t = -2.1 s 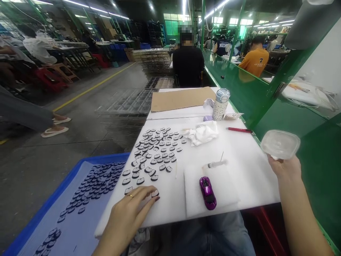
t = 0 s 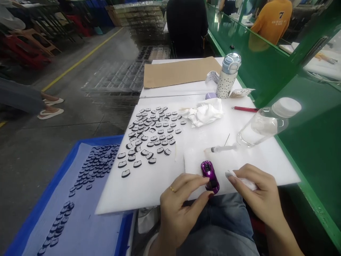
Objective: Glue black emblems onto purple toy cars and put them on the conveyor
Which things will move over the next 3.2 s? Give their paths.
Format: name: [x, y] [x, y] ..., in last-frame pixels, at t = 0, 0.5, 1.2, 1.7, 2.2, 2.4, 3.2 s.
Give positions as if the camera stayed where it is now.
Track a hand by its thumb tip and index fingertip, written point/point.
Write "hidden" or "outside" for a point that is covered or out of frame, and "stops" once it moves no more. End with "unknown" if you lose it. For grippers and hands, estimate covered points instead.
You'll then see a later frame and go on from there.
small black emblem: [211, 184] [212, 182] [212, 183] [212, 183] [212, 183] [212, 183] [218, 182]
small white wiping tissue: [242, 181] [230, 183] [226, 178] [244, 180] [260, 157] stops
left hand: [209, 190]/[211, 182] [211, 185]/[212, 175] [208, 189]/[210, 174] [211, 193]/[208, 178] [199, 202]/[201, 180] [189, 186]/[194, 177] [189, 185]/[196, 177]
right hand: [231, 177]/[230, 180] [221, 180]/[219, 181] [224, 181]/[222, 179] [249, 176]/[248, 173] [235, 173]/[238, 165] [207, 181]/[214, 164] [210, 180]/[213, 167]

